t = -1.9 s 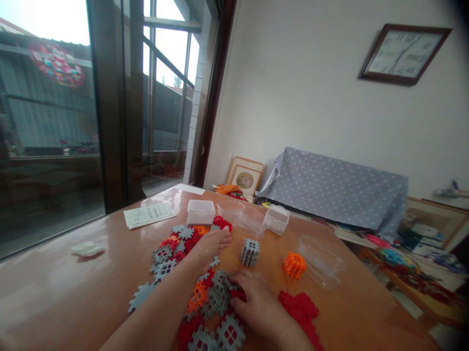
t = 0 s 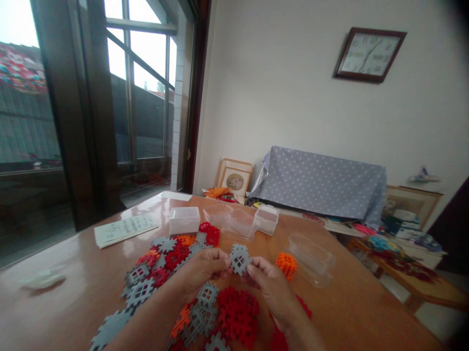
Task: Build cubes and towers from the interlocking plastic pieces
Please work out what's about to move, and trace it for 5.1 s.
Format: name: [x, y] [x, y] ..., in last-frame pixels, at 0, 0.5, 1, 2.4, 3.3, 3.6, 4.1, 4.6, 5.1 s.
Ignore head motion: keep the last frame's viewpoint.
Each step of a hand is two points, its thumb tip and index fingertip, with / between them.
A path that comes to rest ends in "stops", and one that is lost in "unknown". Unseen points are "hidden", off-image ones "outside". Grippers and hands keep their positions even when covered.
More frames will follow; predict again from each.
grey window tile: [239, 258] [242, 258] [242, 261] [241, 250] stops
grey window tile: hidden hidden hidden hidden [207, 298] [207, 298] [209, 293] [209, 275] [216, 253]
grey window tile: [218, 344] [218, 344] [218, 344] [218, 344] [218, 344] [218, 344] outside [221, 303] [221, 304]
bunch of red tiles: [238, 314] [238, 314] [238, 314] [238, 314] [246, 310] [249, 306] [246, 301] stops
left hand: [231, 262]/[230, 267] [237, 270]/[237, 248] [235, 276]/[239, 252] [241, 259]/[242, 252] [223, 264]/[224, 257] [214, 283]/[220, 271] [208, 308]/[215, 288] [214, 275]/[210, 284] [214, 252]/[213, 259]
right hand: [250, 266]/[243, 268] [255, 260]/[248, 262] [255, 260]/[249, 259] [267, 255]/[261, 257] [249, 303]/[238, 291] [256, 290]/[244, 279] outside/[213, 333] [221, 319]/[214, 299] [225, 281]/[224, 273]

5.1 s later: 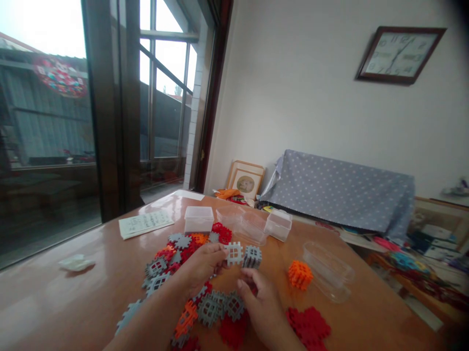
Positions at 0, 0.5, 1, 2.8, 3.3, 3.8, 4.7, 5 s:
grey window tile: [234, 253] [249, 260] [250, 257] hidden [257, 251] stops
grey window tile: [234, 305] [234, 305] [234, 305] [234, 305] [234, 305] [234, 305] [240, 266] [243, 267]
left hand: [230, 252]/[229, 259] [243, 261]/[239, 264] [246, 263]/[242, 264] unknown
right hand: [241, 282]/[239, 274] [257, 267]/[250, 276] [257, 266]/[251, 275] [285, 260]/[281, 265] [286, 259]/[281, 265] unknown

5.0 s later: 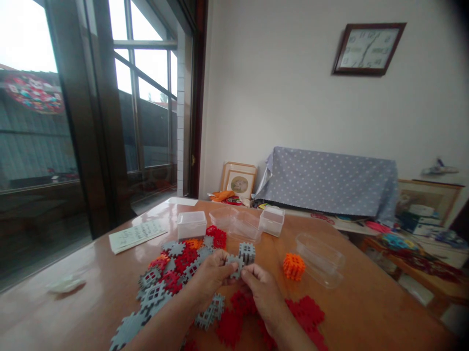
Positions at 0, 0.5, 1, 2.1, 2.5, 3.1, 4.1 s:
grey window tile: [234, 267] [243, 260] [244, 261] [247, 246] stops
orange window tile: [186, 327] [186, 327] [186, 327] [186, 327] [186, 327] [186, 327] [204, 288]
left hand: [239, 263]/[233, 264] [237, 272]/[238, 252] [235, 273]/[238, 252] [245, 256]/[246, 248] [245, 257]/[244, 247] [230, 247]/[229, 241] [184, 246]/[180, 246]
right hand: [242, 269]/[241, 280] [252, 265]/[249, 274] [253, 264]/[249, 273] [266, 257]/[263, 263] [267, 257]/[263, 262] [224, 299]/[222, 291] [211, 323]/[198, 300]

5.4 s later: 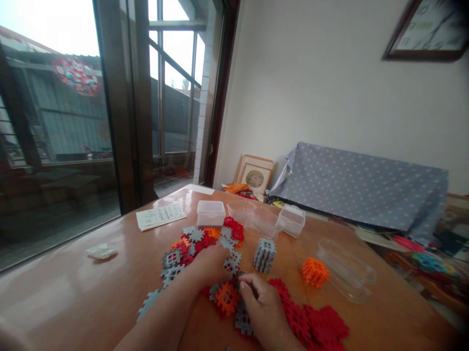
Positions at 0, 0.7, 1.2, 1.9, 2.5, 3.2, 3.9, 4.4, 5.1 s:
grey window tile: [232, 262] [234, 260] [246, 252] [268, 258] [272, 261] [271, 242] stops
left hand: [228, 277]/[229, 262] [226, 271]/[228, 261] [247, 249]/[243, 240] [261, 268]/[260, 243] [264, 274]/[268, 248] [267, 250]/[266, 237] [268, 250]/[267, 243] [262, 245]/[262, 242] [246, 293]/[254, 284]
right hand: [244, 285]/[238, 289] [241, 288]/[235, 294] [255, 271]/[251, 279] [282, 260]/[274, 265] [286, 260]/[278, 264] unknown

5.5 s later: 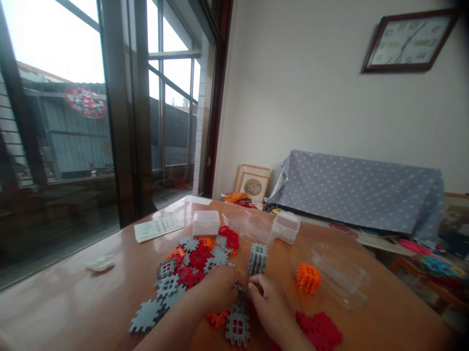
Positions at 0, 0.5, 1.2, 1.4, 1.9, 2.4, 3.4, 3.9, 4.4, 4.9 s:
grey window tile: [240, 289] [245, 273] [253, 263] [257, 263] [255, 265] [260, 246] stops
left hand: [234, 292]/[243, 294] [245, 281]/[247, 274] [244, 259]/[243, 258] [250, 268]/[249, 256] [249, 269]/[250, 250] [257, 253]/[260, 241] [256, 254]/[263, 245] [257, 262]/[263, 247] [255, 261]/[261, 245] [237, 299]/[243, 295]
right hand: [252, 285]/[248, 289] [254, 276]/[254, 287] [263, 268]/[260, 277] [262, 270]/[259, 278] [265, 267]/[260, 274] [279, 264]/[274, 269] [279, 265]/[275, 267] [266, 274]/[270, 256] [268, 273]/[270, 256] [262, 277]/[258, 278]

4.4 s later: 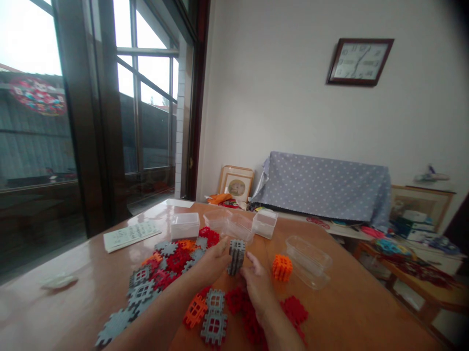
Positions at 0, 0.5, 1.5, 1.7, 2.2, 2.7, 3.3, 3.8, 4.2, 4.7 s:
grey window tile: [215, 299] [217, 301] [219, 272] [223, 267] [227, 260] [231, 259] [227, 253] [236, 241] stops
left hand: [231, 257]/[237, 242] [213, 296]/[219, 291] [213, 265]/[214, 267] [217, 262]/[217, 264] [224, 266]/[222, 254] [223, 271]/[226, 250] [220, 264]/[223, 249] [231, 247]/[233, 241] [234, 248]/[234, 247] [236, 250]/[236, 248]
right hand: [242, 267]/[246, 251] [236, 271]/[234, 273] [227, 270]/[225, 279] [223, 271]/[222, 279] [236, 263]/[233, 259] [240, 262]/[241, 257] [247, 260]/[246, 257] [254, 257]/[251, 258] stops

